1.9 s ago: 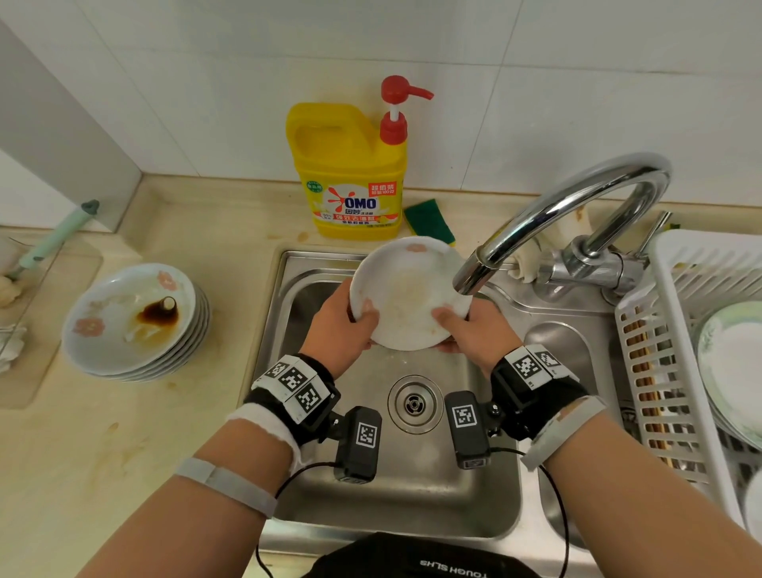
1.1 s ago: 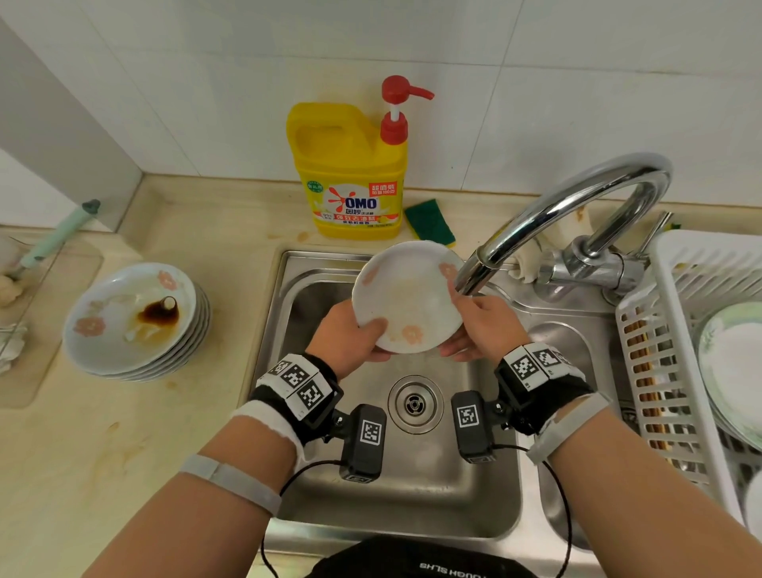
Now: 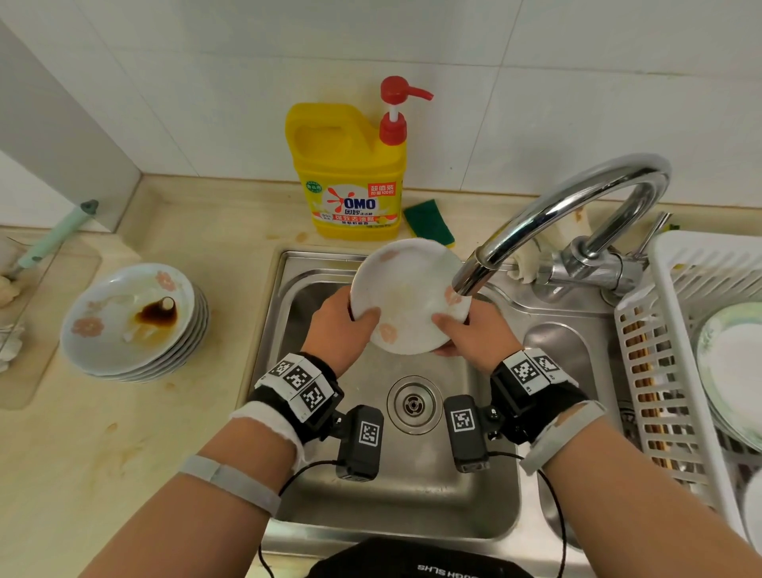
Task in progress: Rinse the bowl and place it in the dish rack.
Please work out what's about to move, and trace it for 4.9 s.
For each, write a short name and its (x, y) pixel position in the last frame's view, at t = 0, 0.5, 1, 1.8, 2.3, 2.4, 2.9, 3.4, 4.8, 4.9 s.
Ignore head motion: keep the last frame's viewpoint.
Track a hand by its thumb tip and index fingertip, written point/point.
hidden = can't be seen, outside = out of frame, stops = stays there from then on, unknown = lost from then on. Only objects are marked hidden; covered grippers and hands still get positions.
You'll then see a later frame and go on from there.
white bowl with pink flowers: (411, 296) (411, 302) (414, 298) (407, 286) (413, 304) (413, 304) (416, 307) (410, 289) (417, 301) (422, 308)
left hand: (376, 308)/(371, 298) (391, 328)/(391, 316) (385, 313)/(382, 303) (397, 317)/(388, 307) (390, 327)/(387, 316) (388, 326)/(385, 316) (388, 324)/(386, 316) (401, 319)/(401, 318) (397, 328)/(398, 324) (393, 327)/(395, 319)
right hand: (435, 316)/(432, 308) (432, 309)/(431, 323) (431, 318)/(433, 304) (422, 313)/(421, 312) (437, 279)/(442, 322) (436, 291)/(441, 322) (437, 288)/(446, 325) (415, 317)/(422, 330) (426, 311)/(437, 331) (430, 297)/(445, 325)

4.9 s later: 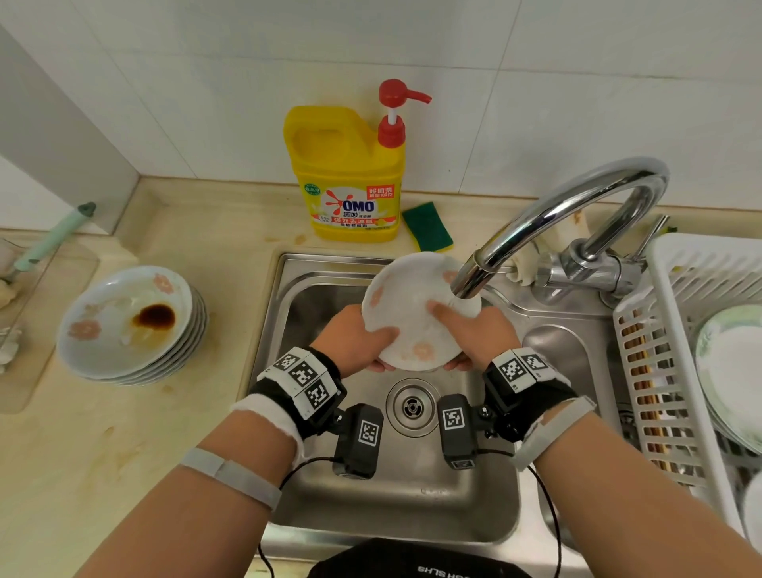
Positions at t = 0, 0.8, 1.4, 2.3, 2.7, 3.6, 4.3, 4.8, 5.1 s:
white bowl with pink flowers: (420, 311) (407, 314) (404, 316) (424, 319) (432, 322) (428, 322) (428, 318) (425, 321) (432, 323)
left hand: (392, 329)/(394, 322) (371, 322)/(376, 315) (360, 325)/(364, 313) (386, 316)/(389, 308) (399, 322)/(399, 316) (393, 318)/(393, 312) (397, 315)/(395, 309) (394, 318)/(392, 312) (403, 323)/(399, 316)
right hand: (428, 300)/(444, 328) (437, 321)/(433, 333) (446, 311)/(433, 313) (435, 318)/(449, 296) (429, 292)/(467, 288) (445, 291)/(458, 286) (446, 300)/(454, 286) (440, 302)/(452, 288) (441, 292)/(469, 289)

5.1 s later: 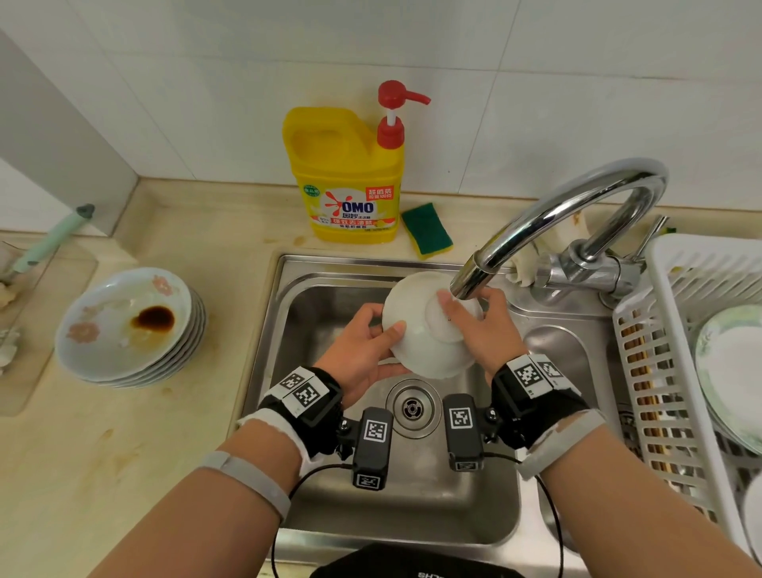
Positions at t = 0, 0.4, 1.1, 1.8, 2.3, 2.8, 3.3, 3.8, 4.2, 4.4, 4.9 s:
white bowl with pink flowers: (432, 324) (429, 323) (418, 335) (411, 332) (407, 332) (407, 342) (408, 340) (410, 330) (406, 325) (406, 321) (406, 316)
left hand: (402, 324)/(399, 317) (399, 328)/(395, 320) (394, 300)/(403, 312) (390, 318)/(401, 310) (391, 317)/(402, 313) (398, 318)/(406, 312) (407, 322)/(407, 312) (393, 318)/(402, 307) (390, 312)/(398, 302) stops
right hand: (441, 293)/(469, 290) (423, 308)/(459, 286) (432, 282)/(434, 290) (444, 289)/(441, 301) (436, 277)/(437, 294) (434, 280)/(426, 303) (437, 279)/(429, 302) (434, 276)/(429, 309) (443, 287)/(437, 292) (439, 290)/(430, 306) (447, 299)/(438, 308)

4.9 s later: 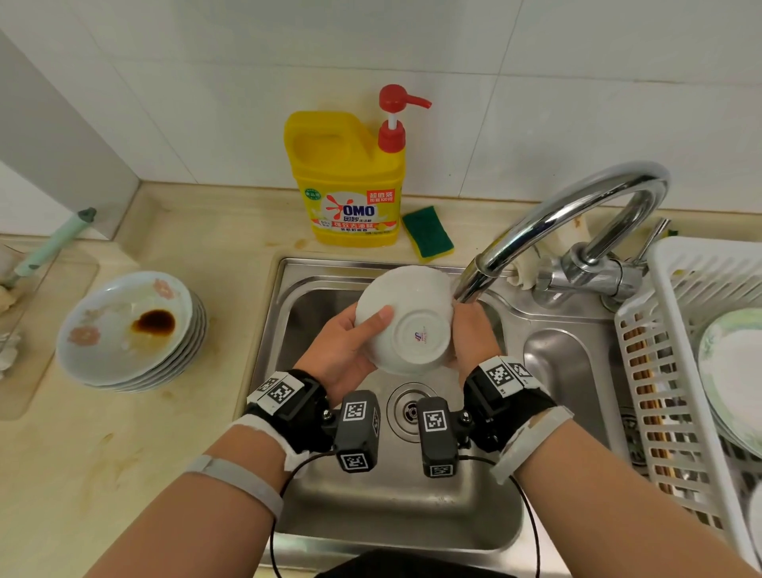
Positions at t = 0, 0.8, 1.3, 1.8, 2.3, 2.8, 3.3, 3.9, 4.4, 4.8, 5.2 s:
white bowl with pink flowers: (407, 319) (415, 314) (454, 322) (449, 331) (420, 335) (418, 322) (425, 337) (411, 313) (416, 300) (411, 310) (408, 315)
left hand: (392, 311)/(396, 304) (381, 302)/(393, 310) (410, 310)/(423, 321) (414, 308)/(426, 315) (381, 305)/(399, 315) (389, 297)/(394, 317) (402, 330)/(406, 331) (374, 328)/(389, 294) (403, 328)/(401, 339) (374, 338)/(383, 346) (367, 333)/(371, 343)
right hand: (448, 302)/(440, 311) (456, 287)/(440, 293) (490, 291)/(479, 291) (490, 299)/(475, 299) (452, 305)/(445, 309) (452, 303)/(449, 299) (452, 317)/(460, 309) (420, 334)/(422, 343) (415, 326)/(412, 335) (414, 312)/(422, 334) (424, 292)/(430, 325)

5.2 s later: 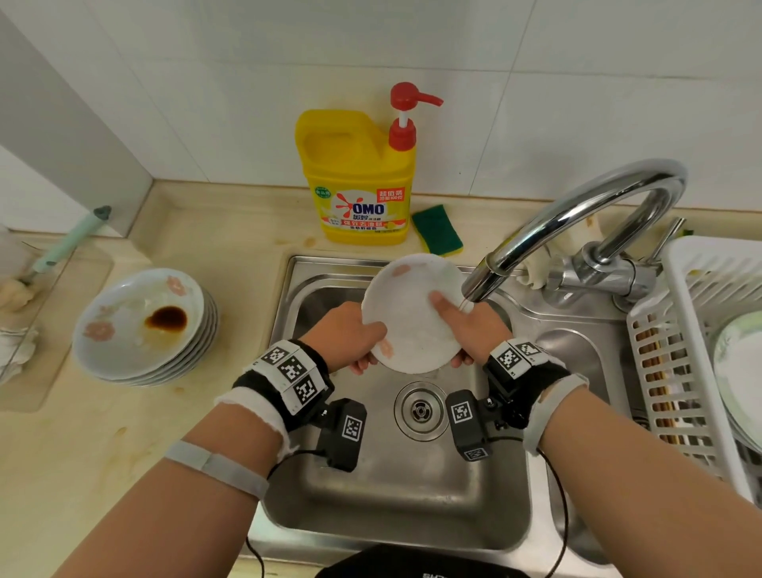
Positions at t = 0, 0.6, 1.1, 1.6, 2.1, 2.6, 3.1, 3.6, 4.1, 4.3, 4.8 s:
white bowl with pink flowers: (417, 313) (414, 299) (412, 322) (413, 296) (417, 330) (418, 312) (416, 328) (441, 327) (408, 318) (393, 323) (383, 306)
left hand: (376, 331)/(380, 341) (390, 333)/(398, 338) (374, 341)/(379, 346) (400, 334)/(406, 343) (377, 348)/(380, 358) (400, 346)/(400, 341) (385, 347)/(386, 349) (418, 344)/(418, 317) (361, 322)/(378, 281) (339, 325)/(362, 282) (319, 371)/(327, 294)
right hand: (433, 291)/(439, 324) (421, 314)/(429, 344) (427, 301)/(434, 337) (416, 323)/(423, 347) (426, 308)/(437, 342) (423, 329)/(426, 357) (440, 302)/(443, 329) (481, 322)/(467, 353) (445, 339)/(435, 325) (431, 343)/(417, 336) (447, 322)/(417, 285)

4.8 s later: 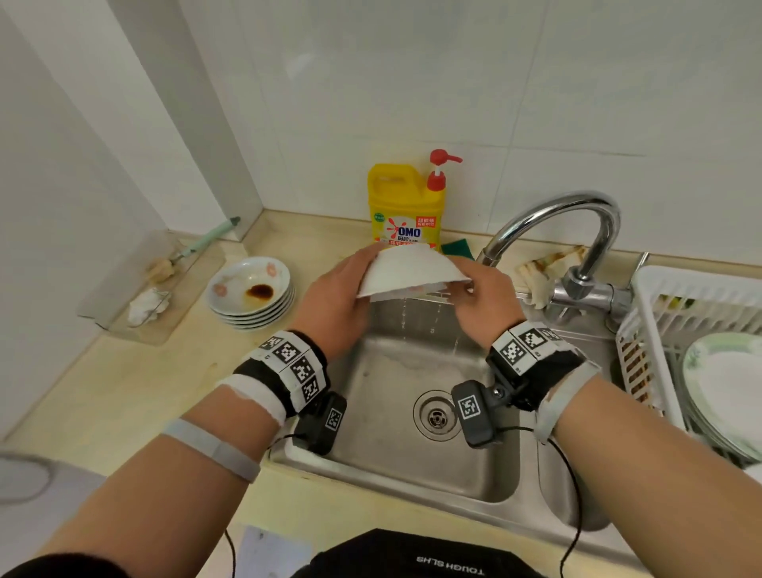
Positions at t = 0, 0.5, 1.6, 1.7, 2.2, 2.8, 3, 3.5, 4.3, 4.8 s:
white bowl with pink flowers: (412, 273) (438, 285) (608, 337) (677, 364) outside outside outside stops
left hand: (369, 292)/(380, 245) (394, 316)/(407, 264) (560, 336)/(571, 313) (631, 372)/(632, 349) (710, 422)/(692, 366) (687, 420)/(660, 365) (686, 400)/(665, 366) (685, 402)/(665, 362) (683, 396)/(663, 365) (686, 394)/(667, 365)
right hand: (452, 281)/(434, 256) (483, 301)/(467, 270) (683, 336)/(671, 330) outside/(752, 369) outside outside outside outside outside outside

